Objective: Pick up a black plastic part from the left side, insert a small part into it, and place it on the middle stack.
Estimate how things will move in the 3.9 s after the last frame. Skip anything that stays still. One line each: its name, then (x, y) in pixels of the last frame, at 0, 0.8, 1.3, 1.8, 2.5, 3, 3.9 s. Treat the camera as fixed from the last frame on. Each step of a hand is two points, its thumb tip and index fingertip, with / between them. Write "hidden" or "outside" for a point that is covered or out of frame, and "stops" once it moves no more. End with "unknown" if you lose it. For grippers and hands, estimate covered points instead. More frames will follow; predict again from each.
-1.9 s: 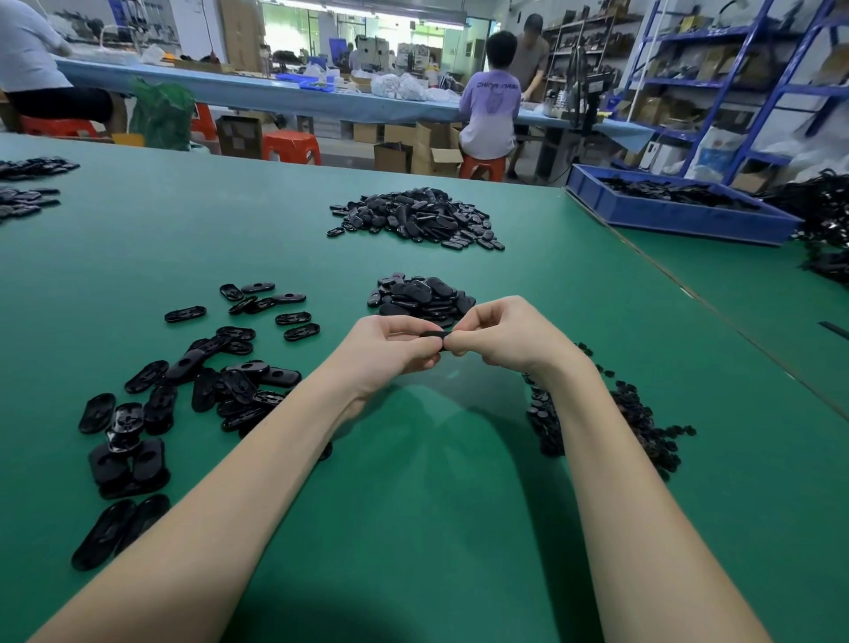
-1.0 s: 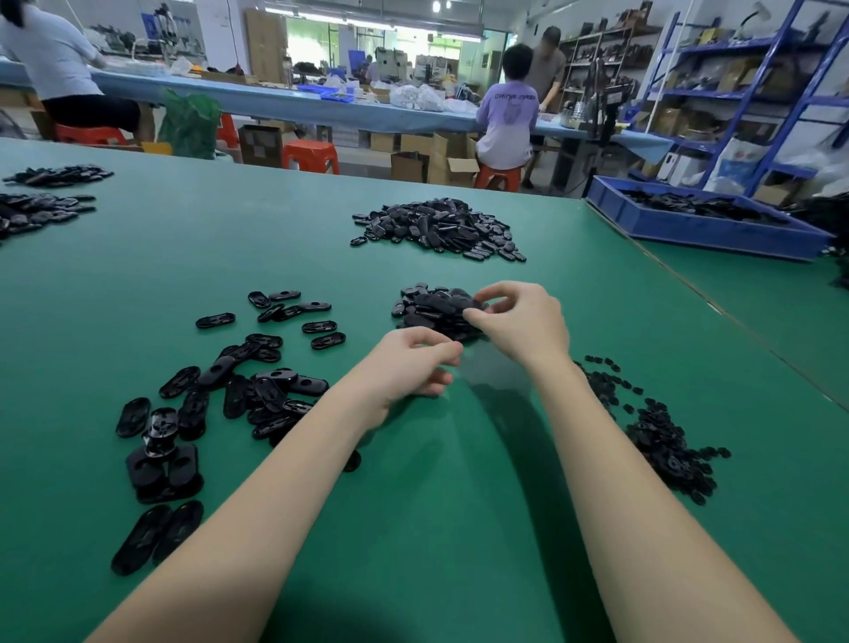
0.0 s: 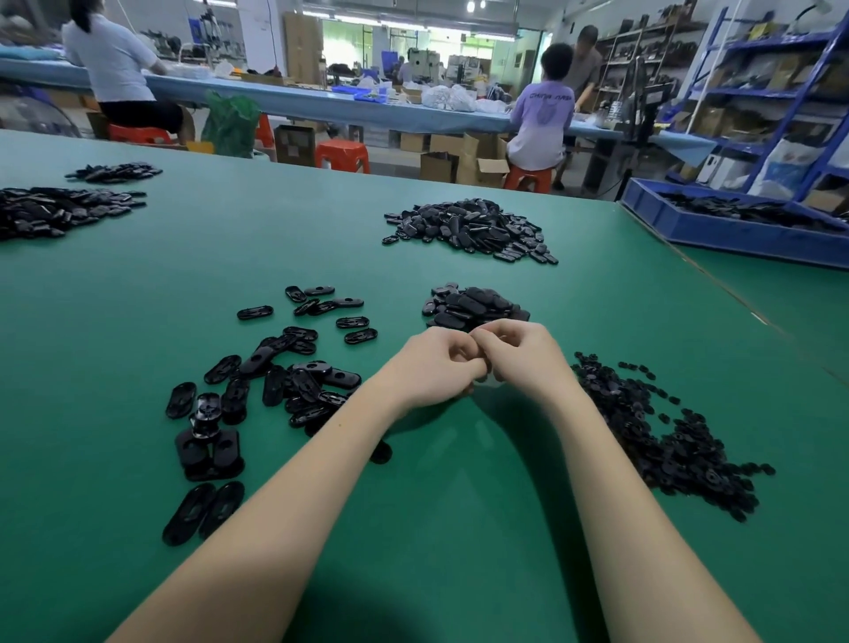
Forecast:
black oval plastic part: (361, 335) (428, 342) (475, 346) (528, 380) (523, 379) (505, 352) (504, 338)
small black round insert: hidden hidden hidden hidden (545, 353) (524, 348) (515, 340)
left hand: (485, 368)/(481, 380) (368, 337)/(387, 326) (470, 357)/(478, 329) (520, 392)/(520, 371) (524, 389)/(511, 365) (503, 363)/(499, 337) (503, 344)/(508, 325)
right hand: (478, 336)/(466, 343) (440, 358)/(433, 362) (478, 339)/(479, 340) (566, 362)/(562, 372) (546, 345)/(544, 355) (527, 349)/(530, 348) (521, 342)/(521, 342)

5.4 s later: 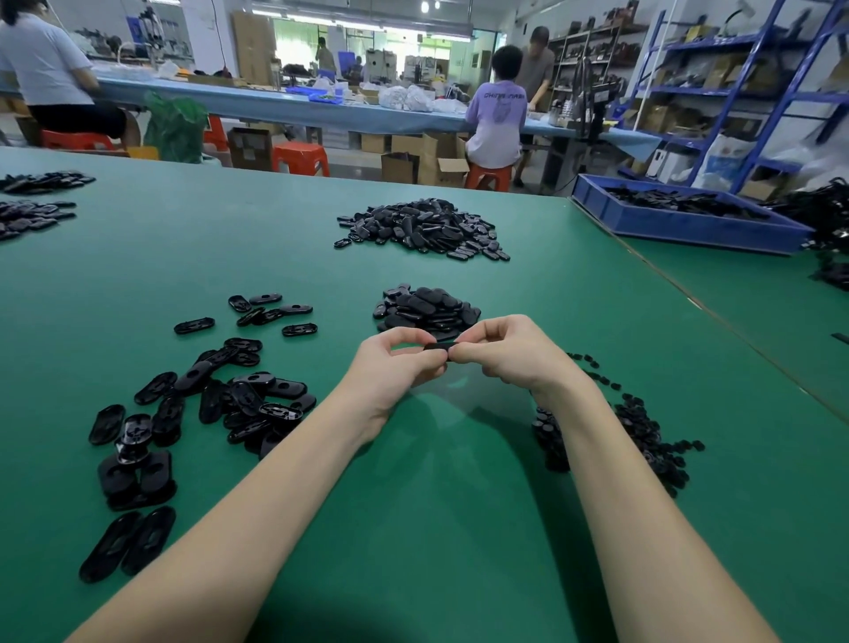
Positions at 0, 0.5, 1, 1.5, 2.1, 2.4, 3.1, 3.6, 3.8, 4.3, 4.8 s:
black oval plastic part: (280, 412) (280, 412) (280, 412) (280, 412) (280, 412) (280, 412) (280, 412) (280, 412) (280, 412) (280, 412) (304, 408)
left hand: (444, 360)/(435, 345) (436, 364)/(428, 348) (431, 366)/(423, 350) (436, 366)/(428, 353) (436, 368)/(427, 354) (415, 345)/(412, 334) (420, 332)/(419, 335) (369, 308)/(359, 335) (353, 306)/(344, 330) (356, 307)/(350, 333) (334, 339)/(337, 350)
right hand: (449, 353)/(458, 354) (440, 353)/(453, 352) (437, 354)/(449, 353) (441, 362)/(449, 363) (442, 361)/(448, 358) (433, 356)/(442, 345) (416, 342)/(417, 339) (376, 380)/(372, 387) (338, 396)/(337, 403) (306, 415)/(291, 406) (329, 405)/(322, 400)

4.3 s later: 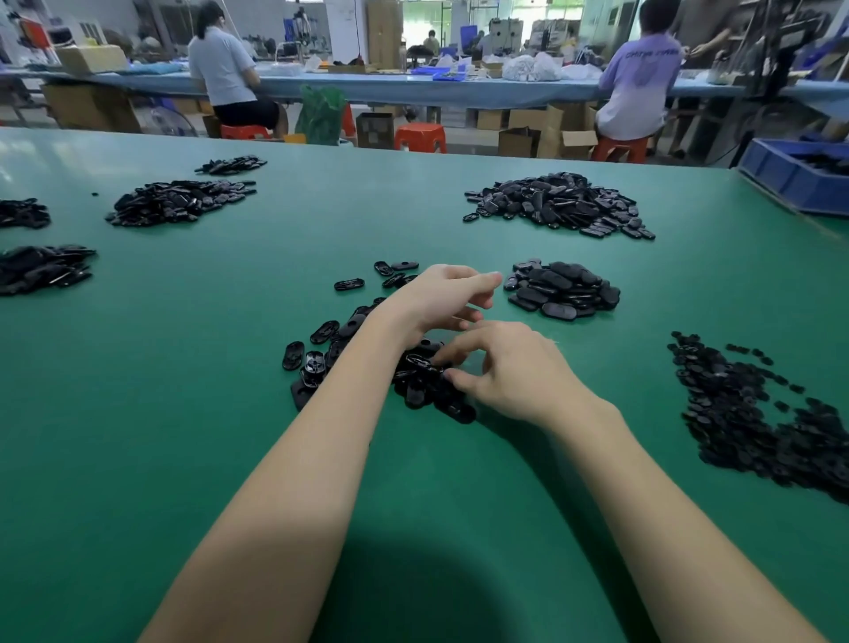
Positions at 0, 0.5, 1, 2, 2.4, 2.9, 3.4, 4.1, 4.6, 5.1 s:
black oval plastic part: (423, 363) (443, 364) (470, 363) (576, 318) (587, 320) (580, 324) (577, 315) (594, 309) (592, 305) (582, 305)
small black round insert: hidden hidden hidden hidden hidden hidden (621, 317) (598, 312) (594, 306) hidden
left hand: (499, 274)/(491, 298) (473, 304)/(476, 314) (479, 371)/(465, 352) (568, 315)/(570, 311) (574, 332)/(569, 316) (576, 339)/(574, 322) (577, 324)/(576, 303) (587, 323)/(596, 297) (586, 318)/(587, 294) (575, 310)/(577, 295)
right hand: (446, 369)/(434, 360) (467, 363)/(460, 358) (500, 355)/(494, 354) (596, 314)/(591, 318) (708, 352)/(679, 347) (696, 373)/(681, 365) (626, 322)/(623, 319) (595, 314)/(605, 307) (596, 302)/(604, 305) (590, 311)/(594, 312)

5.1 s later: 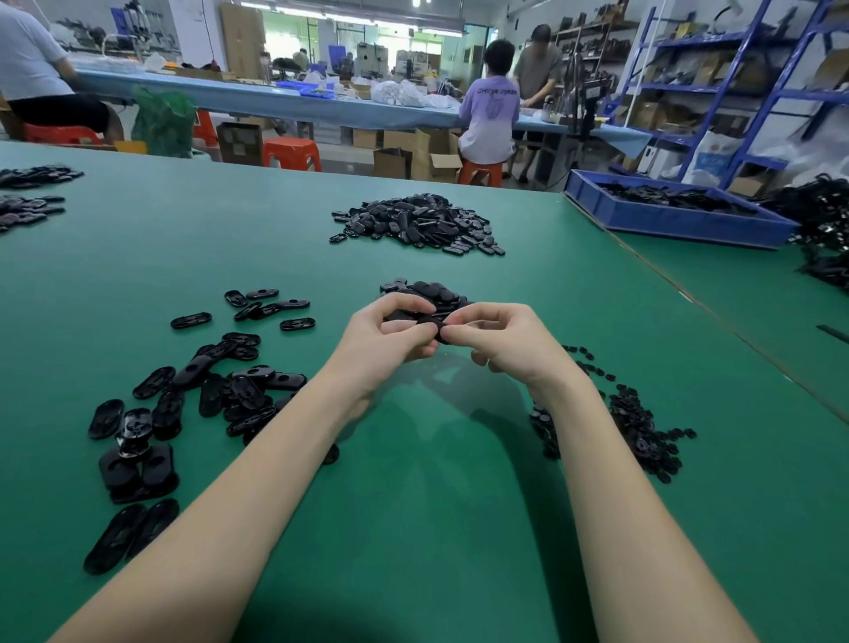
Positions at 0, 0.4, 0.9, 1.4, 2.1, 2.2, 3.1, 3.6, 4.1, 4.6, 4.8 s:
black oval plastic part: (435, 326) (429, 330) (431, 332) (426, 337) (429, 323) (425, 318) (407, 332) (407, 332) hidden hidden hidden
black oval plastic part: (330, 453) (330, 453) (330, 453) (330, 453) (330, 453) (330, 453) (330, 453) (340, 431) (393, 348) (442, 363) (448, 370)
left hand: (430, 331)/(432, 316) (429, 341)/(431, 327) (432, 344)/(430, 330) (429, 347)/(428, 334) (425, 344)/(416, 348) (428, 350)/(421, 357) (356, 324)/(357, 340) (367, 323)/(365, 343) (391, 337)/(399, 352) (439, 367)/(449, 350) (439, 375)/(449, 358)
right hand: (443, 331)/(447, 331) (443, 335)/(447, 336) (441, 337)/(449, 338) (432, 345)/(445, 346) (434, 321)/(438, 314) (432, 318)/(432, 308) (331, 436)/(339, 424) (345, 421)/(347, 422) (406, 349)/(396, 346) (508, 351)/(499, 350) (547, 363)/(530, 361)

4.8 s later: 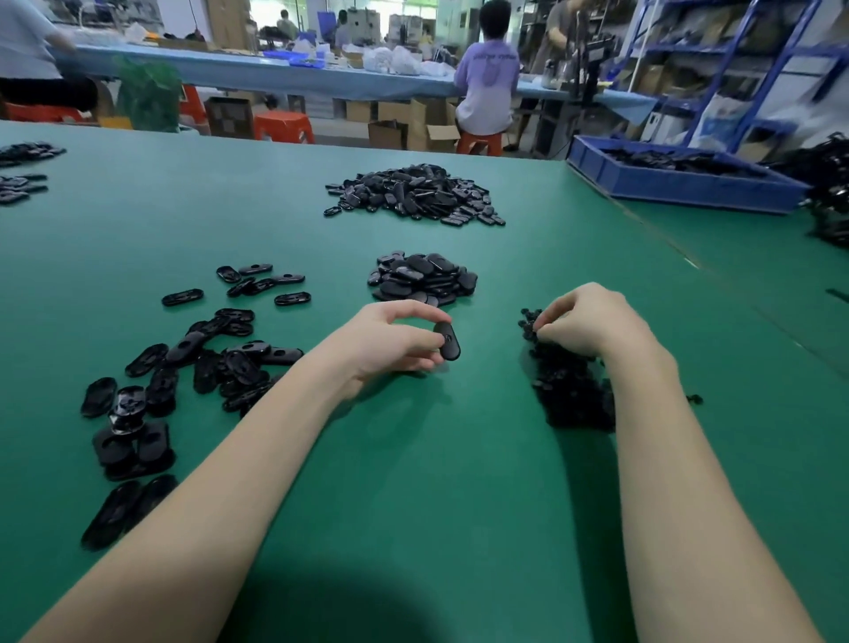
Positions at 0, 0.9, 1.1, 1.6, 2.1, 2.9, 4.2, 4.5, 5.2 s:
black oval plastic part: (447, 341) (439, 319) (438, 317) (439, 314) (436, 312) (427, 309) (414, 286) (405, 289) hidden
small black round insert: hidden (478, 312) (465, 312) (448, 312) (440, 311) hidden hidden hidden hidden
left hand: (438, 345)/(448, 328) (430, 330)/(428, 309) (429, 332)/(425, 309) (442, 330)/(430, 305) (444, 329)/(430, 307) (427, 322)/(426, 307) (426, 284)/(415, 277) (416, 291)/(409, 282) (306, 322)/(307, 325)
right hand: (549, 331)/(532, 329) (480, 308)/(471, 305) (470, 312)/(466, 310) (452, 314)/(453, 312) (445, 314)/(453, 305) (437, 316)/(446, 316) (446, 316)/(447, 321) (438, 328)/(439, 330) (360, 350)/(366, 358)

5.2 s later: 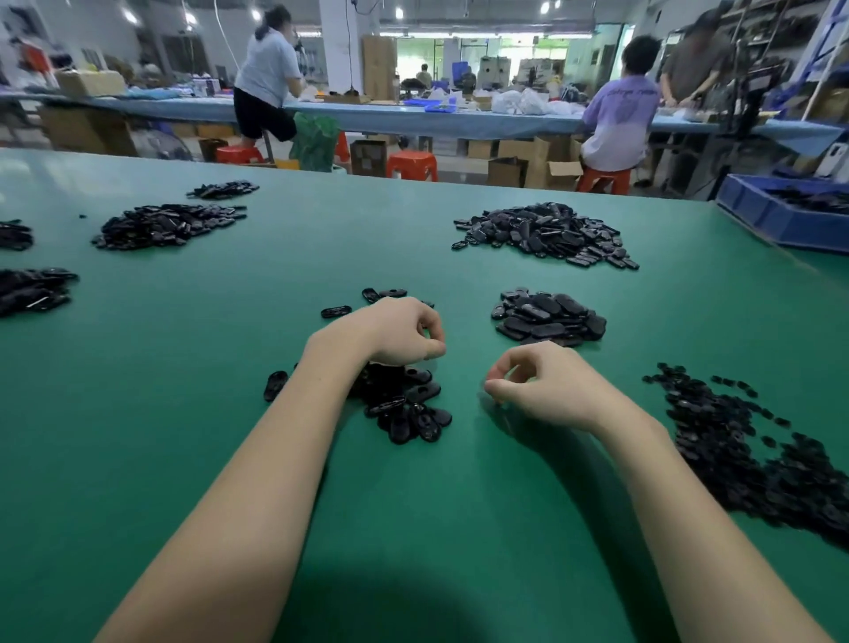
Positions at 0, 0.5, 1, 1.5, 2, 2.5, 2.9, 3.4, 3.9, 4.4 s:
black oval plastic part: (413, 377) (422, 377) (432, 378) (434, 383) (471, 372) (558, 380) (574, 379) (568, 373) (554, 365) (558, 360)
small black round insert: hidden hidden hidden hidden hidden hidden (651, 379) (647, 379) (591, 360) (567, 361)
left hand: (440, 348)/(440, 351) (421, 383)/(425, 368) (431, 384)/(432, 372) (430, 387)/(431, 375) (469, 383)/(467, 367) (557, 380)/(565, 366) (565, 384)/(574, 373) (556, 382)/(571, 365) (540, 377)/(556, 359) (543, 371)/(563, 352)
right hand: (487, 381)/(491, 390) (479, 384)/(482, 391) (479, 387)/(482, 393) (479, 388)/(482, 393) (480, 370)/(482, 370) (572, 359)/(571, 366) (666, 378)/(647, 368) (657, 375)/(645, 376) (593, 354)/(589, 350) (570, 359)/(582, 345)

